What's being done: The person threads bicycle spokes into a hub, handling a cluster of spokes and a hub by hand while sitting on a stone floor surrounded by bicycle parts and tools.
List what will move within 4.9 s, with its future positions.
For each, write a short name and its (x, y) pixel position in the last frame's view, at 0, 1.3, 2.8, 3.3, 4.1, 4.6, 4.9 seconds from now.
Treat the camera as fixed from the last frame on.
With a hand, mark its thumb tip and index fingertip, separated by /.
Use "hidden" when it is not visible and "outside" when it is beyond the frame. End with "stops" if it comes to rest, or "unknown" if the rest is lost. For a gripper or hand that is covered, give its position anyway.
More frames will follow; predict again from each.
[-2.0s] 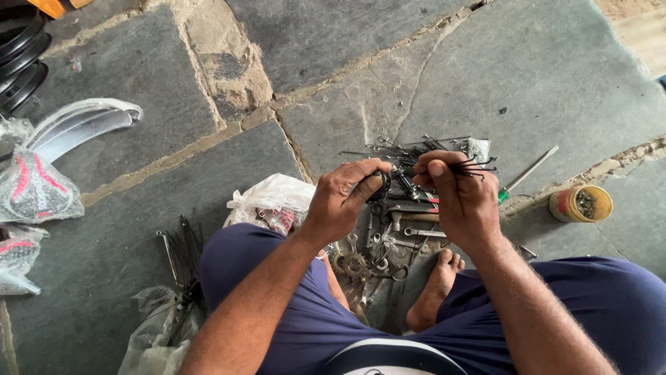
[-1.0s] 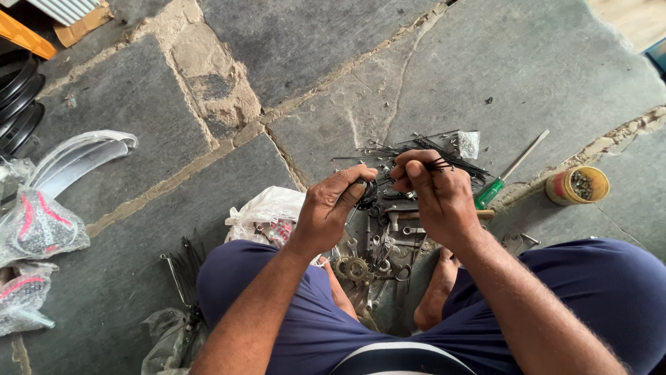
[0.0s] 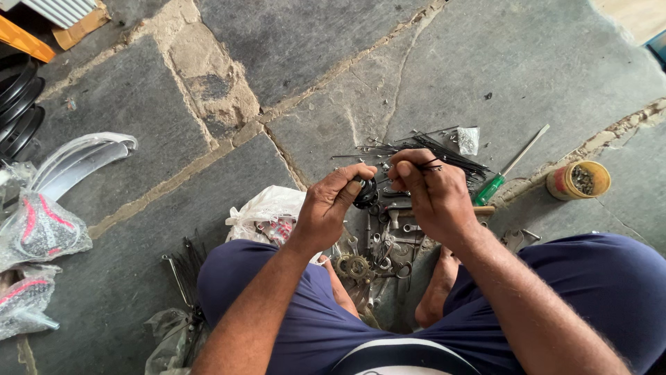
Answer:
black bicycle wheel hub: (364, 193) (368, 194) (347, 190) (347, 190) (334, 177) (327, 162) (322, 159)
small bunch of black spokes: (416, 170) (417, 165) (409, 190) (400, 190) hidden hidden hidden
left hand: (360, 182)/(371, 173) (360, 185)/(373, 177) (363, 186)/(360, 175) (366, 186)/(359, 175) (350, 175)/(343, 165) (339, 162)/(330, 151) (334, 158)/(326, 148)
right hand: (402, 164)/(394, 164) (400, 162)/(389, 155) (409, 191)/(398, 191) (396, 190)/(389, 191) (440, 127)/(440, 125) (427, 180)/(427, 178) (433, 181)/(432, 179)

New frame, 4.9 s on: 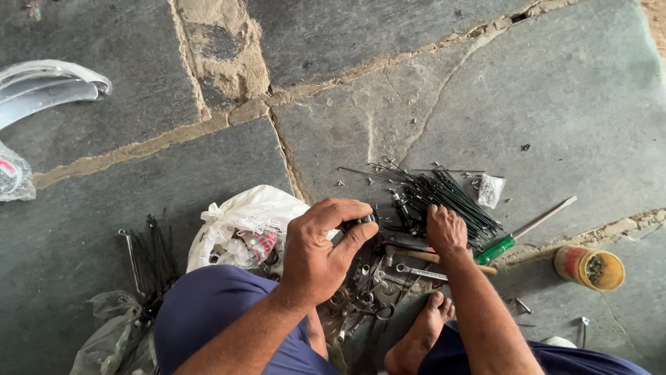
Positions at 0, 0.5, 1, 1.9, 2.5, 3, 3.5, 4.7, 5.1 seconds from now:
black bicycle wheel hub: (358, 223) (358, 229) (385, 237) (414, 274) (407, 272) (401, 271) (396, 254) (394, 249) (394, 247)
bunch of black spokes: hidden (465, 199) (533, 218) (537, 235) (631, 234) (506, 265) (488, 220) (489, 245) (444, 246)
left hand: (374, 226)/(366, 210) (377, 230)/(369, 215) (403, 237)/(399, 223) (433, 286)/(430, 266) (425, 285)/(421, 266) (421, 283)/(411, 265) (409, 251)/(409, 239) (410, 246)/(406, 233) (406, 240)/(406, 224)
right hand: (437, 220)/(436, 216) (461, 195)/(459, 192) (537, 214)/(523, 206) (542, 231)/(530, 221) (655, 225)/(643, 219) (462, 253)/(465, 234) (482, 226)/(483, 225) (460, 241)/(450, 233) (436, 253)/(437, 240)

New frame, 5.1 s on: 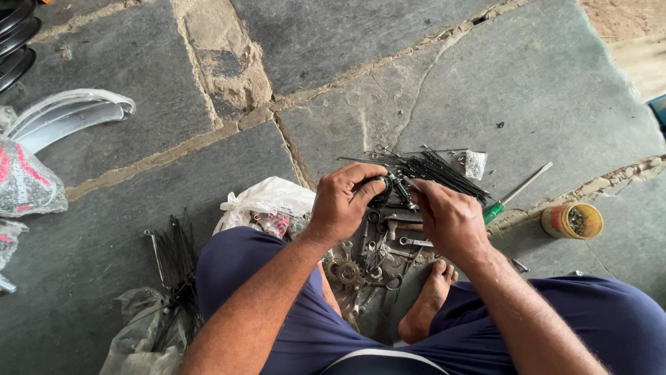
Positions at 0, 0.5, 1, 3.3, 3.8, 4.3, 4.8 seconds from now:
black bicycle wheel hub: (377, 191) (379, 187) (383, 188) (387, 191) (384, 188) (390, 189) (391, 191)
bunch of black spokes: (418, 189) (491, 162) (461, 158) hidden (495, 151) (493, 159) (461, 169)
left hand: (385, 182)/(385, 171) (385, 179)/(388, 167) (390, 178)/(393, 168) (389, 184)/(396, 173) (386, 182)/(392, 173) (391, 185)/(397, 175) (393, 187)/(399, 179)
right hand: (413, 195)/(412, 185) (454, 167)/(448, 163) (435, 160)/(430, 160) unknown

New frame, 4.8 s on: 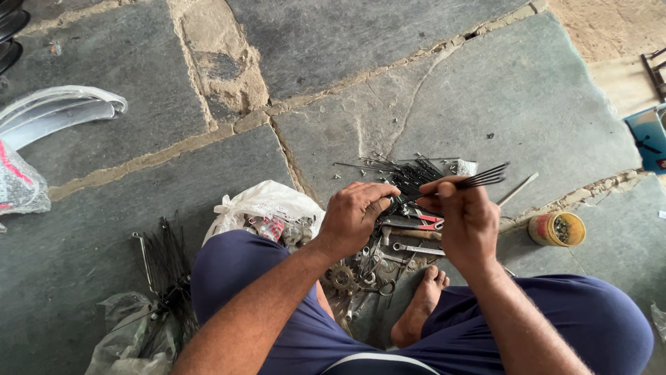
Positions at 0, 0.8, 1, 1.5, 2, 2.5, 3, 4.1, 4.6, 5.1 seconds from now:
bunch of black spokes: (458, 184) (450, 184) (450, 185) (455, 188) (409, 203) (452, 180) (438, 184) (414, 201) (488, 183) (456, 199)
left hand: (390, 200)/(396, 192) (388, 201)/(396, 194) (387, 199)/(395, 193) (386, 199)/(394, 193) (383, 203)/(396, 194) (380, 197)/(391, 191) (381, 199)/(391, 192) (400, 230)/(390, 177) (384, 224)/(381, 164) (384, 228)/(385, 168)
right hand: (441, 185)/(434, 186) (441, 180)/(430, 184) (440, 182)/(429, 186) (440, 186)/(429, 190) (405, 200)/(408, 195) (442, 175)/(429, 181) (421, 184)/(413, 187) (404, 192)/(399, 200) (456, 183)/(440, 182) (428, 198)/(422, 187)

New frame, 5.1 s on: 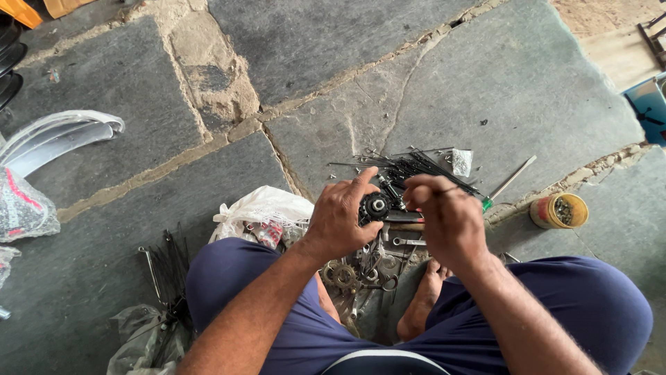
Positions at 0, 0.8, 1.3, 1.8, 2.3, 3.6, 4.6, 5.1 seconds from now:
black bicycle wheel hub: (375, 206) (378, 213) (377, 207) (379, 196) (371, 186) (366, 179) (380, 207) (383, 180)
left hand: (378, 226)/(372, 166) (377, 231)/(379, 171) (382, 230)/(375, 164) (388, 217)/(374, 167) (384, 207)/(367, 167) (378, 199)/(359, 165) (308, 187)/(388, 162) (358, 212)/(389, 217)
right hand: (414, 193)/(407, 183) (406, 203)/(400, 194) (396, 229)/(389, 178) (390, 220)/(388, 189) (393, 211)/(394, 189) (369, 204)/(377, 185) (474, 199)/(440, 171) (453, 176)/(440, 159)

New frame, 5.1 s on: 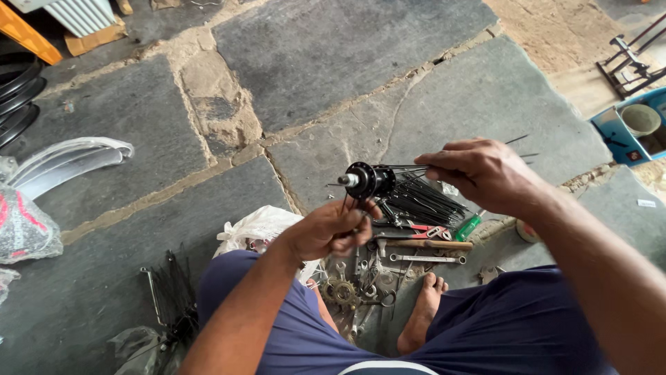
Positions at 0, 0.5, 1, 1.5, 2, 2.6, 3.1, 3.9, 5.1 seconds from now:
black bicycle wheel hub: (369, 181) (326, 203) (317, 202) (317, 203) (319, 206) (327, 208) (340, 208) (328, 237) (328, 250)
thick bundle of black spokes: hidden hidden hidden (415, 204) (437, 184) (580, 170) (612, 212) (422, 174) (389, 231)
left hand: (348, 207)/(377, 218) (324, 215)/(294, 208) (305, 204)/(290, 203) (305, 205)/(290, 204) (307, 204)/(296, 204) (298, 191)/(297, 192) (317, 194)/(308, 192) (312, 216)/(290, 224) (316, 224)/(293, 229)
right hand: (430, 175)/(418, 162) (376, 230)/(377, 208) (417, 206)/(416, 204) (417, 209)/(417, 207) (429, 185)/(433, 183) (567, 171)/(559, 162) (566, 219)/(556, 209) (399, 186)/(393, 181) (350, 229)/(343, 224)

